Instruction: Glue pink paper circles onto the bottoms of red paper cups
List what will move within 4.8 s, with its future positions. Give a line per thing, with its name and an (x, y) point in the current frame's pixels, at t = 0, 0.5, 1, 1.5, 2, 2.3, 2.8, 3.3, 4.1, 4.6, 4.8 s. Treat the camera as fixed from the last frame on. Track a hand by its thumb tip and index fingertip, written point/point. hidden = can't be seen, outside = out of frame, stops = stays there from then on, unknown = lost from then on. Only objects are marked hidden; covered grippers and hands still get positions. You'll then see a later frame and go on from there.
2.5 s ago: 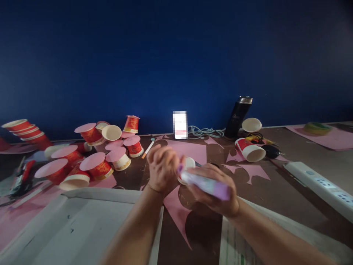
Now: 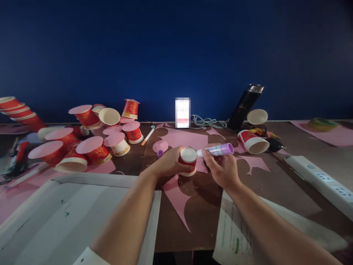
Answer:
purple glue pen: (216, 151) (214, 151) (215, 150) (213, 152) (212, 152) (208, 151) (207, 153) (208, 153) (207, 154) (206, 153) (206, 151)
red paper cup: (188, 162) (187, 163) (185, 162) (184, 162) (183, 161) (183, 162) (180, 163) (180, 164) (178, 162) stops
left hand: (194, 169)/(194, 158) (192, 170)/(191, 164) (192, 170)/(187, 143) (190, 170)/(192, 152) (190, 171)/(194, 157) (191, 171)/(192, 152) (189, 173)/(185, 147) (188, 174)/(182, 143) (186, 172)/(184, 147) (184, 172)/(186, 153) (185, 173)/(186, 158)
right hand: (202, 151)/(201, 153) (202, 152)/(201, 149) (204, 149)/(204, 146) (200, 152)/(202, 158) (199, 153)/(200, 160) (197, 154)/(197, 152) (197, 155)/(196, 151) (197, 155)/(197, 151) (196, 155)/(197, 154) (196, 153)/(196, 154) (196, 153)/(196, 149)

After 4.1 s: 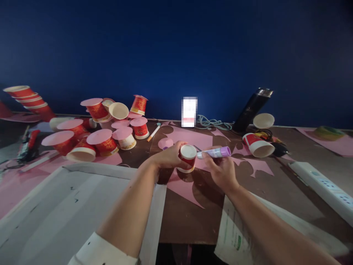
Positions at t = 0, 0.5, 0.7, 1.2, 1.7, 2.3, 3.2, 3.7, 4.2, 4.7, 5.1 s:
left hand: (192, 169)/(191, 145) (190, 169)/(193, 151) (191, 170)/(192, 155) (189, 169)/(192, 157) (185, 169)/(192, 149) (186, 169)/(189, 143) (186, 166)/(187, 143) (187, 166)/(187, 151) (187, 166)/(187, 150) (191, 167)/(193, 153) (191, 168)/(190, 153)
right hand: (204, 153)/(204, 153) (204, 151)/(203, 152) (204, 151)/(204, 148) (202, 152)/(201, 151) (205, 151)/(205, 147) (203, 154)/(203, 149) (204, 153)/(205, 148) (197, 158)/(199, 153) (201, 155)/(201, 149) stops

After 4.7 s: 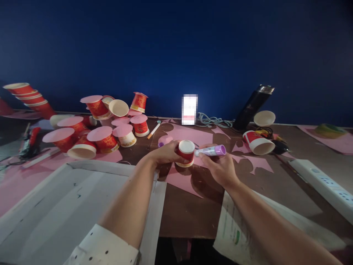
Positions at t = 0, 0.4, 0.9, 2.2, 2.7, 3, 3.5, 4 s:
right hand: (201, 153)/(200, 150) (200, 153)/(201, 146) (205, 148)/(204, 145) stops

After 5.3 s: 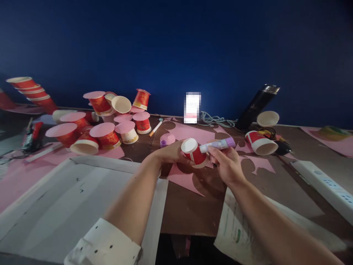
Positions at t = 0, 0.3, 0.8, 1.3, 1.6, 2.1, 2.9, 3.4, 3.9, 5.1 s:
purple glue pen: (217, 145) (220, 143) (222, 142) (217, 146) (219, 146) (220, 146) (224, 141) (225, 142) (222, 144) (227, 139)
purple glue cap: (164, 143) (164, 143) (164, 143) (164, 143) (164, 143) (164, 143) (164, 143) (164, 143) (164, 143) (166, 126)
left hand: (197, 166)/(202, 149) (191, 162)/(196, 150) (194, 169)/(198, 151) (193, 165)/(196, 152) (194, 167)/(197, 154) (194, 167)/(197, 154) (194, 167)/(197, 153) (188, 164)/(195, 141) (164, 130)/(165, 128) (172, 131)/(167, 128)
right hand: (210, 146)/(208, 147) (217, 143)/(219, 150) (218, 141)/(222, 149) (207, 147)/(206, 147) (209, 148)/(210, 152) (208, 147)/(209, 149) (219, 138)/(222, 147) (220, 137)/(220, 145) (215, 142)/(219, 144) (223, 136)/(227, 132)

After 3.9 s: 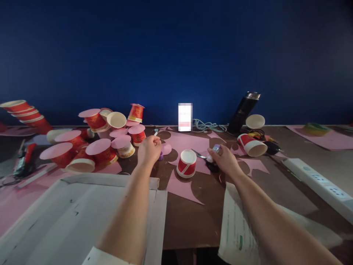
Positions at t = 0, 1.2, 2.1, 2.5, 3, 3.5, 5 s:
purple glue pen: (216, 149) (220, 145) (224, 147) (225, 147) (222, 147) (220, 147) (219, 150)
purple glue cap: (162, 155) (160, 139) (197, 145) (193, 140) (195, 144) (197, 147) (202, 151)
left hand: (160, 141)/(160, 139) (167, 142)/(162, 139) (198, 151)/(192, 143) (196, 147)/(191, 135) (198, 149)/(191, 141) (199, 153)/(194, 144) (203, 155)/(200, 147)
right hand: (209, 148)/(214, 150) (215, 143)/(218, 138) (217, 148)/(229, 143) (220, 146)/(229, 137) (221, 146)/(225, 140) (219, 147)/(224, 140) (216, 148)/(222, 145)

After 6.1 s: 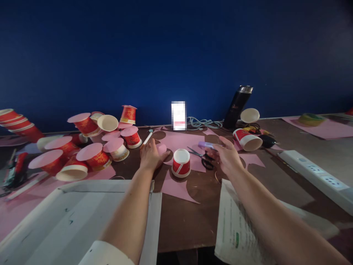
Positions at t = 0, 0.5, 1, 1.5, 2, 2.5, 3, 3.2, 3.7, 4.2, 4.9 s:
pink paper circle: (161, 149) (162, 148) (162, 149) (161, 148) (164, 139) (190, 150) (186, 146) (183, 150) (180, 155) stops
left hand: (168, 151)/(153, 139) (168, 151)/(156, 140) (166, 151)/(159, 140) (164, 150)/(156, 138) (168, 142)/(157, 127) (195, 158)/(195, 133) (181, 142)/(177, 152) (179, 146)/(174, 153) (176, 150)/(170, 156) stops
right hand: (211, 144)/(219, 136) (218, 141)/(227, 125) (214, 142)/(214, 136) (212, 144)/(209, 139) (205, 147)/(202, 145) (199, 147)/(199, 153) (200, 147)/(202, 153) (197, 148)/(198, 155) (191, 152)/(194, 162) stops

